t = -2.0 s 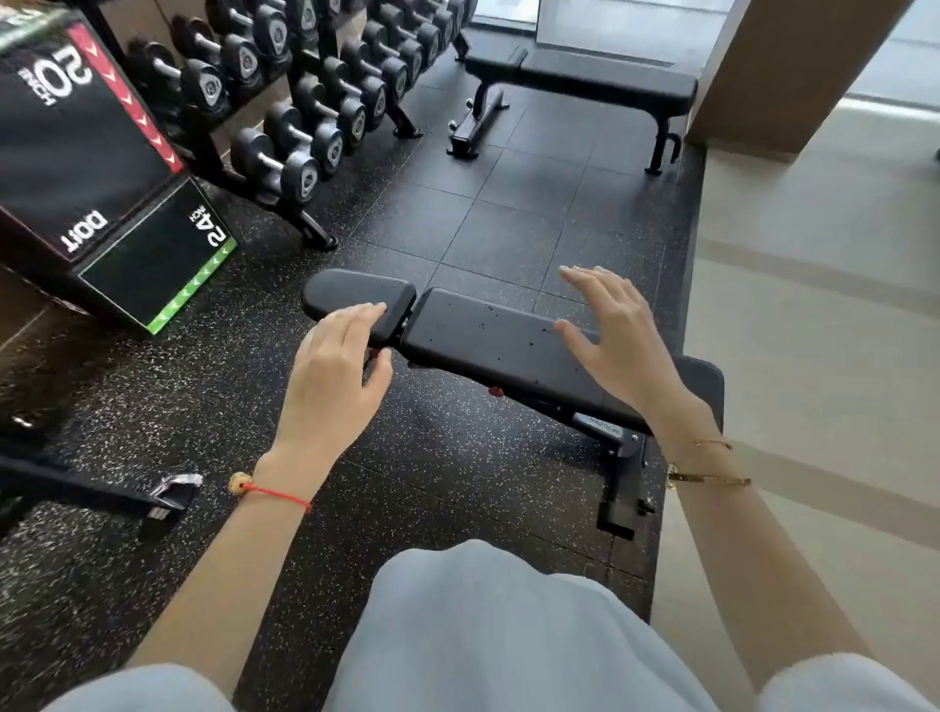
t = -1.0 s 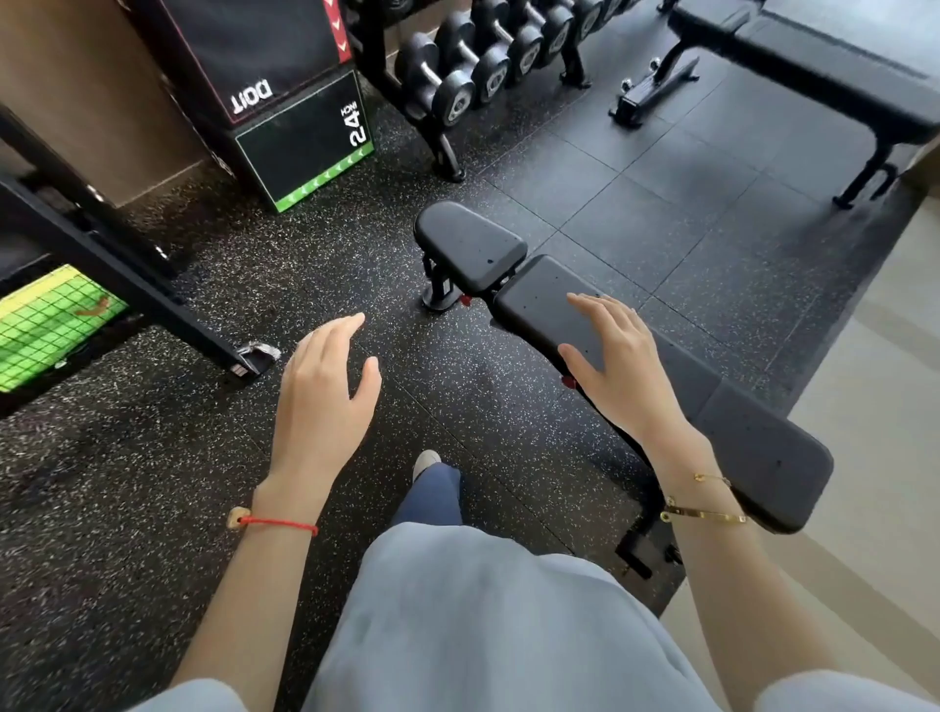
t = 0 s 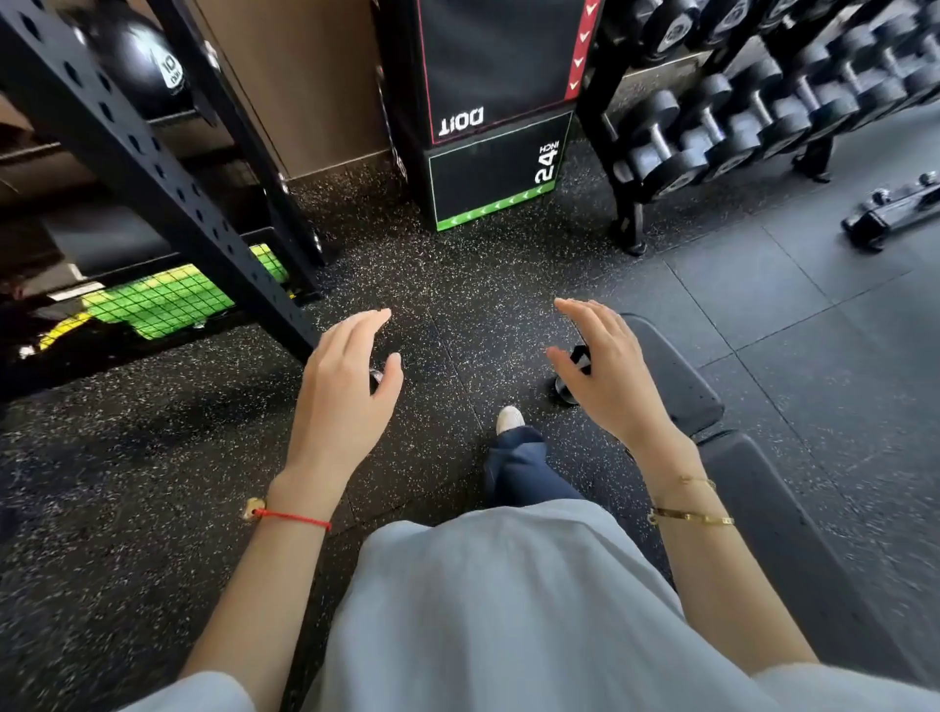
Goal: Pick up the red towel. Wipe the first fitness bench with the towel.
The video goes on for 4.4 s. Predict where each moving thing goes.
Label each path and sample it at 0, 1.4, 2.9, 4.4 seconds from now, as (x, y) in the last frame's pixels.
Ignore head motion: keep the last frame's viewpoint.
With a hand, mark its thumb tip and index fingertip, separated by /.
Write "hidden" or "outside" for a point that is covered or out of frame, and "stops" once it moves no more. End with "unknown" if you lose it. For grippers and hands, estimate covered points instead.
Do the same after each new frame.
left hand: (391, 354)/(383, 311) outside outside outside
right hand: (554, 348)/(560, 302) outside outside outside

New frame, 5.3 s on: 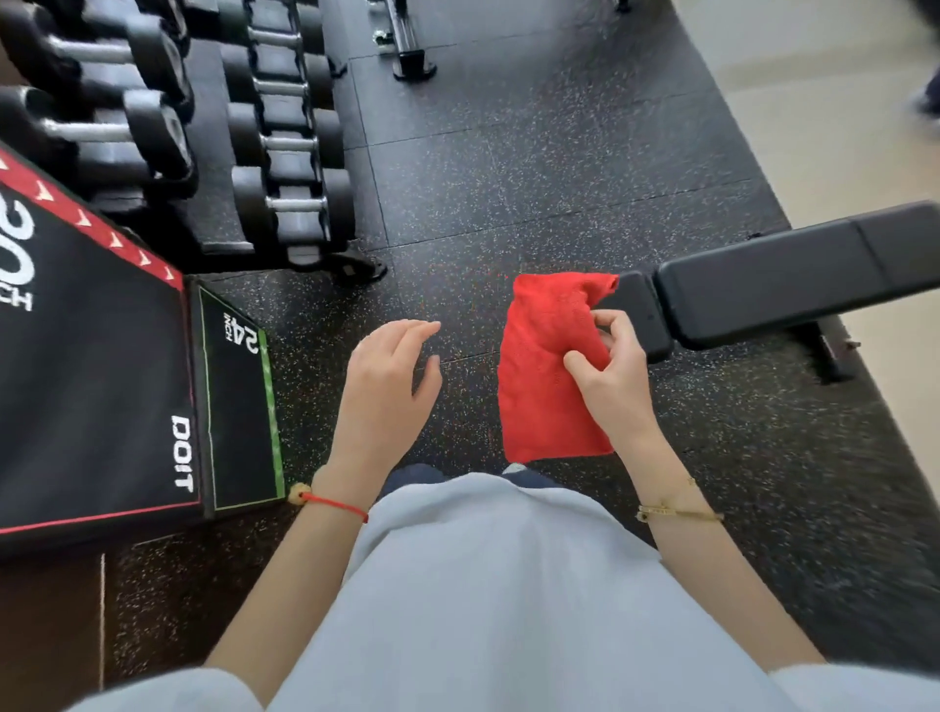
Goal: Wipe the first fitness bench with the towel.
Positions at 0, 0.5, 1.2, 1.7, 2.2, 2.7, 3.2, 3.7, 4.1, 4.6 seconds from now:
red towel: (554, 364) (674, 322) (723, 272) (688, 303) (628, 329) (631, 339) (643, 322) (620, 325) (636, 312) (633, 321)
left hand: (428, 360)/(432, 329) (561, 306)/(567, 280) (616, 273)/(615, 252) (602, 312)/(601, 296) (568, 330)/(566, 314) (566, 332)/(563, 319) stops
right hand: (569, 356)/(579, 326) (672, 326)/(685, 303) (710, 283)/(720, 263) (675, 304)/(681, 286) (625, 321)/(632, 297) (599, 331)/(598, 305) (619, 310)/(618, 288) (593, 311)/(589, 289) (614, 297)/(613, 275) (607, 305)/(605, 284)

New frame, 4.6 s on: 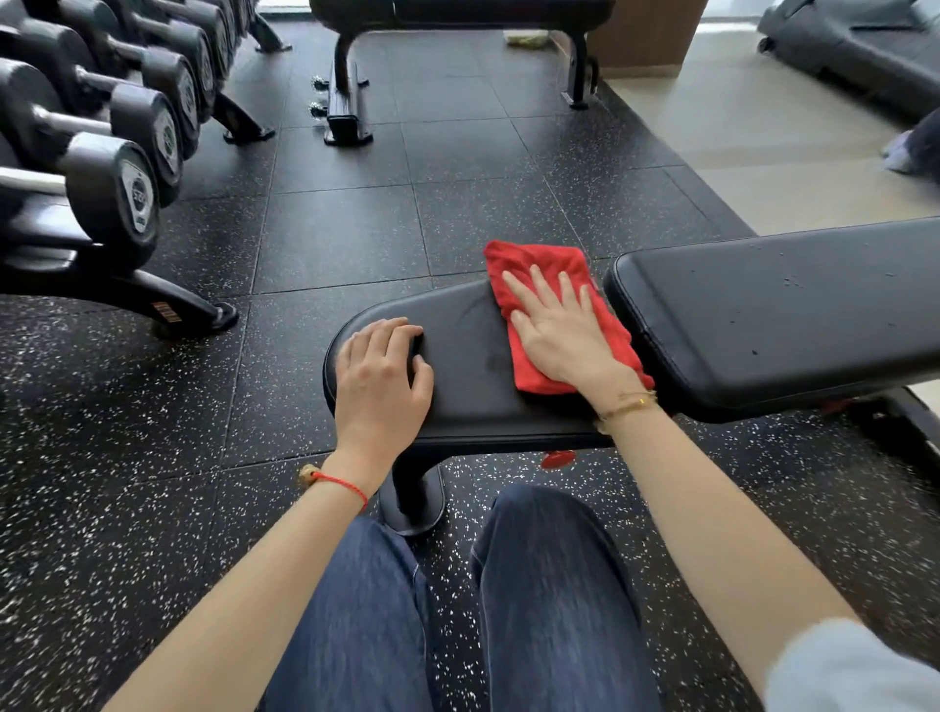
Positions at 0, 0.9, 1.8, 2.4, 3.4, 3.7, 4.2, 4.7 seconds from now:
red towel: (558, 317) (544, 350) (421, 357) (544, 359) (568, 303) (575, 365) (520, 355) (517, 350)
left hand: (414, 362)/(414, 336) (413, 362)/(411, 336) (345, 394)/(341, 360) (415, 350)/(409, 329) stops
right hand: (517, 312)/(512, 269) (508, 344)/(494, 300) (376, 365)/(354, 319) (504, 361)/(492, 310) (532, 291)/(526, 254) (539, 365)/(521, 319) (484, 354)/(464, 310) (479, 350)/(461, 303)

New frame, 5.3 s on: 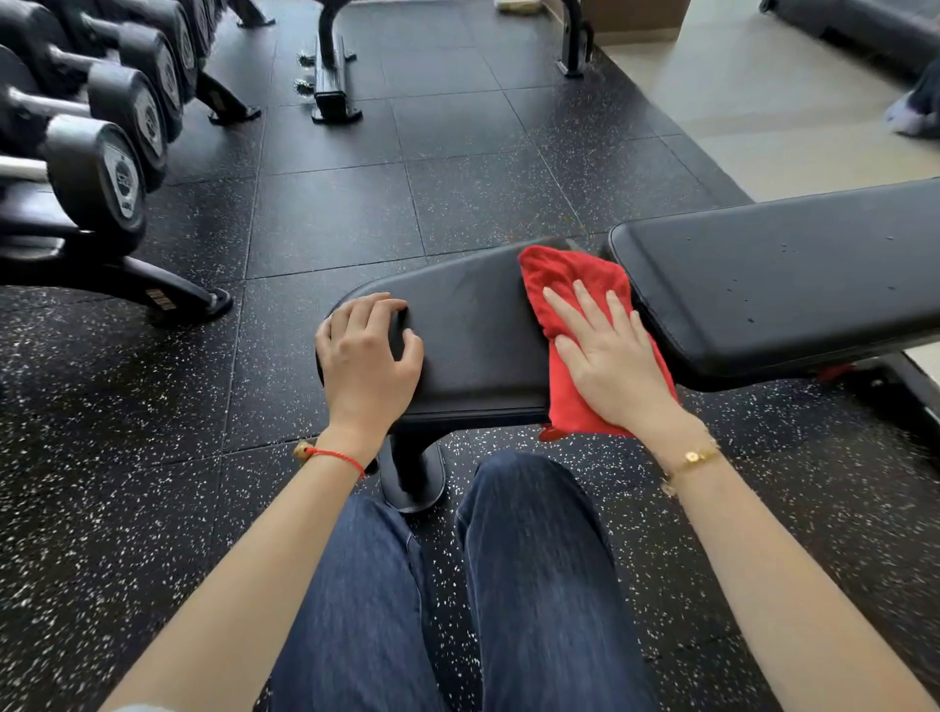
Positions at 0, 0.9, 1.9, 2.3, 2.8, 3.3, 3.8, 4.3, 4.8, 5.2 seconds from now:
red towel: (596, 338) (498, 295) (539, 313) (542, 311) (671, 296) (666, 271) (681, 267) (681, 262) (714, 259) (723, 300)
left hand: (405, 332)/(401, 307) (381, 344)/(383, 313) (462, 319)/(468, 290) (488, 313)/(487, 287) (579, 301)/(565, 268) (593, 304)/(572, 277) (595, 306)/(575, 280) stops
right hand: (561, 336)/(550, 286) (455, 292)/(441, 251) (501, 307)/(491, 267) (519, 300)/(505, 261) (646, 287)/(633, 247) (641, 271)/(628, 228) (653, 269)/(638, 225) (652, 263)/(632, 220) (683, 256)/(672, 214) (694, 298)/(674, 253)

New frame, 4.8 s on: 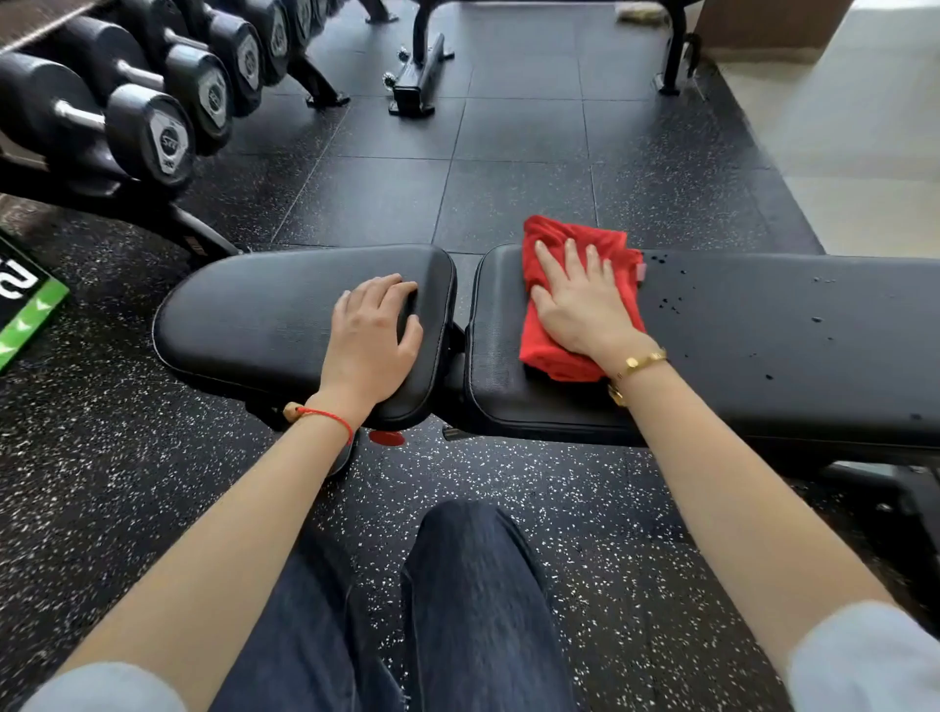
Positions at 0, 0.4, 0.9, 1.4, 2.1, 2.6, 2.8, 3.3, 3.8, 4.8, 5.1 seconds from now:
red towel: (579, 297) (555, 340) (527, 334) (553, 309) (526, 327) (571, 298) (529, 338) (556, 302) (593, 338) (572, 354) (649, 316)
left hand: (410, 317)/(409, 286) (410, 316)/(408, 285) (411, 315)/(409, 289) (413, 316)/(410, 288) (411, 317)/(409, 290) (412, 317)/(408, 291) (411, 318)/(408, 291) (409, 317)/(406, 289) (410, 318)/(407, 290) (498, 330)/(503, 299) (539, 336)/(532, 314)
right hand: (537, 286)/(543, 240) (518, 331)/(513, 279) (488, 325)/(485, 272) (512, 296)/(513, 249) (491, 315)/(484, 267) (533, 279)/(537, 236) (494, 326)/(482, 279) (517, 283)/(519, 239) (559, 315)/(559, 270) (542, 336)/(539, 284) (620, 294)/(619, 252)

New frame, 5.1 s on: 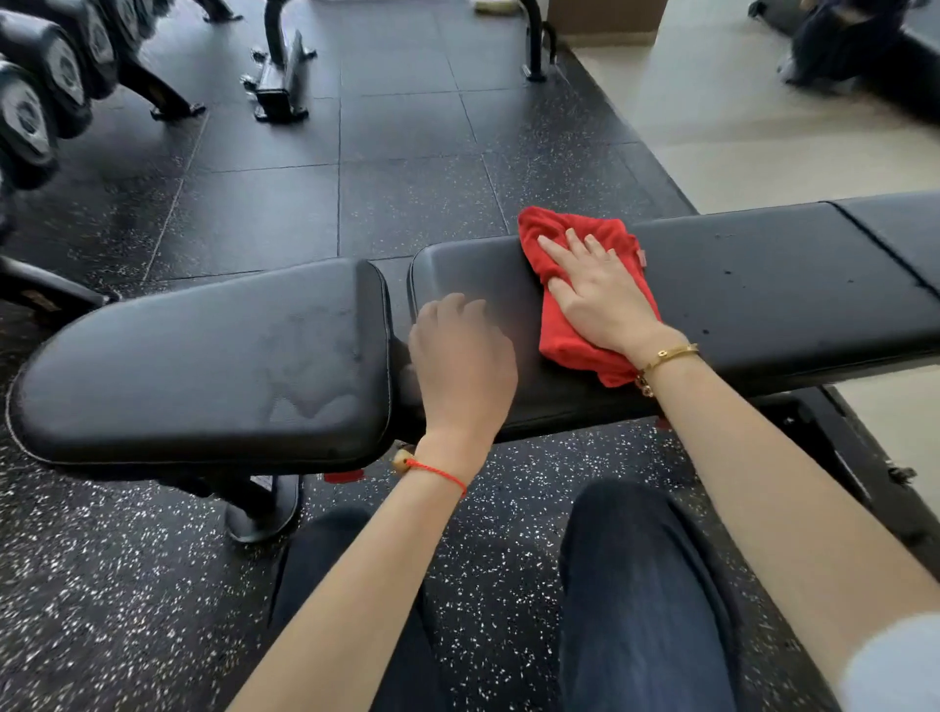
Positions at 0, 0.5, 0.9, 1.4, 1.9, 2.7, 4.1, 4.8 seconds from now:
red towel: (587, 294) (608, 314) (581, 280) (597, 269) (640, 280) (591, 277) (590, 312) (606, 309)
right hand: (557, 277)/(547, 234) (574, 315)/(546, 271) (545, 283)/(520, 239) (561, 265)/(537, 224) (602, 278)/(575, 237) (556, 278)/(529, 237) (555, 318)/(520, 275) (570, 317)/(538, 269)

